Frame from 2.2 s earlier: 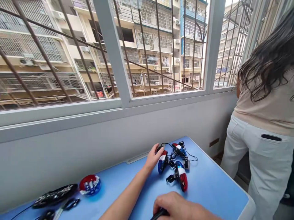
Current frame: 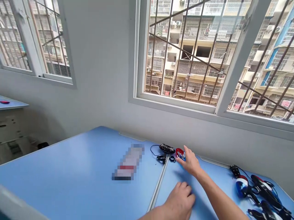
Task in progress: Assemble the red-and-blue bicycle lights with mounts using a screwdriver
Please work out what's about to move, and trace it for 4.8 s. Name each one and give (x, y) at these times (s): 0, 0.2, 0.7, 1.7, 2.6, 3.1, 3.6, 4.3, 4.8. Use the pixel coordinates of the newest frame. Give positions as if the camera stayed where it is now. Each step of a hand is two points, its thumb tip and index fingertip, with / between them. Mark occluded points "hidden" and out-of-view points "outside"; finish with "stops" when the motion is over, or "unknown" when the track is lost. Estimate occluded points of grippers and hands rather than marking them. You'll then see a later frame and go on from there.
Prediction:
red-and-blue translucent light cover: (180, 154) (181, 155) (196, 174) (213, 191) (214, 192) (214, 192) (215, 191) (222, 190) (223, 189)
black oval light base with circuit board: (167, 149) (167, 149) (167, 149) (167, 149) (167, 149) (167, 149) (165, 146) (200, 197) (196, 199)
black wired switch with mount: (161, 158) (161, 158) (161, 158) (165, 156) (166, 161) (180, 176) (187, 180) stops
left hand: (190, 208)/(193, 204) (189, 209)/(192, 205) (189, 199)/(196, 202) (167, 154)/(169, 151) (166, 164)/(167, 158) (175, 169)/(175, 160) (171, 148)/(169, 144) (202, 203)/(212, 191) (195, 206)/(205, 190)
right hand: (179, 158)/(183, 147) (181, 159)/(181, 152) (200, 183)/(197, 168) (220, 210)/(212, 185) (220, 208)/(212, 186) (219, 207)/(212, 186) (219, 207)/(213, 186) (228, 208)/(218, 182) (224, 201)/(219, 186)

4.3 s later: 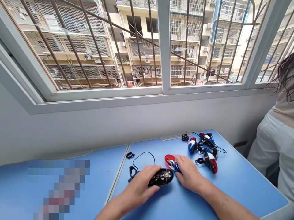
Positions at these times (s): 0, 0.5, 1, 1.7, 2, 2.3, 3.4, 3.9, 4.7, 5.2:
black oval light base with circuit board: (160, 177) (158, 180) (161, 184) (163, 185) (164, 186) (164, 187) (164, 190) stops
silver-and-blue battery: hidden hidden (172, 161) (173, 158) (168, 167) (158, 175) (155, 180) (157, 179) hidden hidden
left hand: (154, 186)/(163, 170) (151, 191)/(159, 171) (154, 194)/(162, 173) (154, 196)/(164, 172) (154, 197)/(163, 170) (154, 198)/(162, 172) (156, 199)/(162, 171) (158, 198)/(164, 175) (161, 196)/(166, 176) (160, 198)/(164, 173)
right hand: (180, 173)/(172, 158) (177, 169)/(174, 160) (177, 164)/(174, 162) (177, 158)/(174, 156) (169, 163)/(167, 159) (161, 171)/(158, 173) (160, 179)/(153, 178) (161, 181)/(156, 181) (158, 188)/(162, 189) (160, 189)/(159, 186)

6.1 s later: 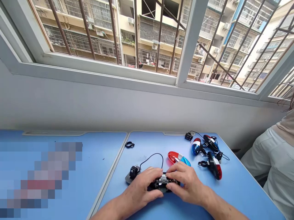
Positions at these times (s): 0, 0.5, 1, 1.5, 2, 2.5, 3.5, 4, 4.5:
black oval light base with circuit board: (163, 183) (163, 180) (164, 181) (164, 181) (164, 181) (164, 181) (168, 191) (168, 194) (167, 200)
silver-and-blue battery: (164, 177) (164, 174) (165, 174) (165, 174) (165, 174) (165, 175) (165, 192) (163, 197) (162, 202)
silver-and-blue battery: (178, 160) (178, 160) (179, 161) (178, 162) (182, 158) (183, 152) (175, 176) (172, 183) (168, 188)
left hand: (160, 191)/(164, 182) (154, 191)/(164, 171) (155, 189)/(166, 171) (156, 189)/(166, 174) (156, 190)/(166, 173) (153, 192)/(166, 171) (155, 216)/(171, 176) (164, 208)/(171, 179) (163, 219)/(170, 185)
right hand: (171, 180)/(167, 177) (185, 153)/(181, 154) (184, 163)/(184, 167) (184, 163)/(184, 169) (186, 158)/(185, 160) (188, 149)/(185, 152) (176, 167)/(178, 176) (174, 174)/(173, 182) (171, 182)/(171, 189)

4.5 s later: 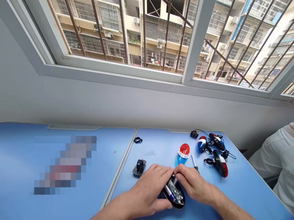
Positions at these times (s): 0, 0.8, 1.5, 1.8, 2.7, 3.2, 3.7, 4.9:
black oval light base with circuit board: (174, 191) (174, 193) (175, 194) (175, 194) (175, 194) (175, 195) (176, 198) (171, 179)
silver-and-blue battery: (169, 193) (170, 195) (172, 196) (172, 196) (173, 197) (174, 198) (174, 199) (171, 181)
silver-and-blue battery: (175, 180) (177, 180) (177, 183) (177, 184) (176, 187) hidden hidden (169, 169)
left hand: (170, 208)/(177, 178) (168, 203)/(174, 186) (167, 205)/(170, 190) (167, 204)/(172, 189) (169, 209)/(174, 189) (171, 207)/(173, 191) (174, 210)/(171, 194) (167, 186)/(171, 172)
right hand: (178, 175)/(177, 181) (177, 175)/(176, 175) (176, 177)/(170, 178) (176, 178)/(170, 178) (176, 183)/(173, 185) (177, 184)/(175, 190) (176, 185)/(175, 191) (177, 191)/(169, 173)

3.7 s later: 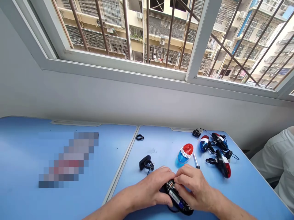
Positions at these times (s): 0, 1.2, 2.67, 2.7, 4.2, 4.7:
black oval light base with circuit board: (177, 196) (173, 177) (173, 176) (173, 176) (172, 173) (171, 172)
silver-and-blue battery: (175, 198) (173, 179) (172, 178) stops
left hand: (176, 208)/(173, 193) (169, 185)/(172, 171) (170, 185)/(175, 171) (171, 184)/(175, 171) (164, 180)/(175, 161) (162, 180)/(171, 162)
right hand: (178, 184)/(177, 190) (178, 189)/(171, 171) (179, 182)/(173, 168) (179, 182)/(173, 168) (178, 185)/(173, 167) (180, 184)/(176, 169)

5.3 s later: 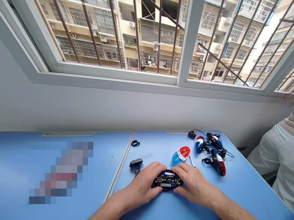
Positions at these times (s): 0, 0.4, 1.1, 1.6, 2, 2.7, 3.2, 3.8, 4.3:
black oval light base with circuit board: (167, 180) (168, 172) (167, 174) (169, 175) (168, 174) (167, 175) (168, 179) stops
silver-and-blue battery: (167, 185) (168, 178) (169, 179) (169, 178) (166, 177) (165, 179) (169, 185) stops
silver-and-blue battery: (169, 174) (169, 166) (169, 168) hidden hidden (167, 169) (168, 171) (170, 173) hidden
left hand: (156, 187)/(168, 177) (158, 180)/(169, 162) (160, 177)/(168, 170) (162, 178)/(170, 169) (160, 181)/(170, 169) (158, 182)/(168, 167) (161, 187)/(172, 170) (160, 187)/(173, 176) (160, 189)/(172, 179)
right hand: (178, 189)/(170, 174) (177, 181)/(172, 164) (174, 183)/(171, 169) (176, 183)/(169, 169) (175, 182)/(167, 175) (176, 183)/(166, 181) (173, 184)/(169, 176) (173, 183)/(170, 173) (172, 184)/(171, 175)

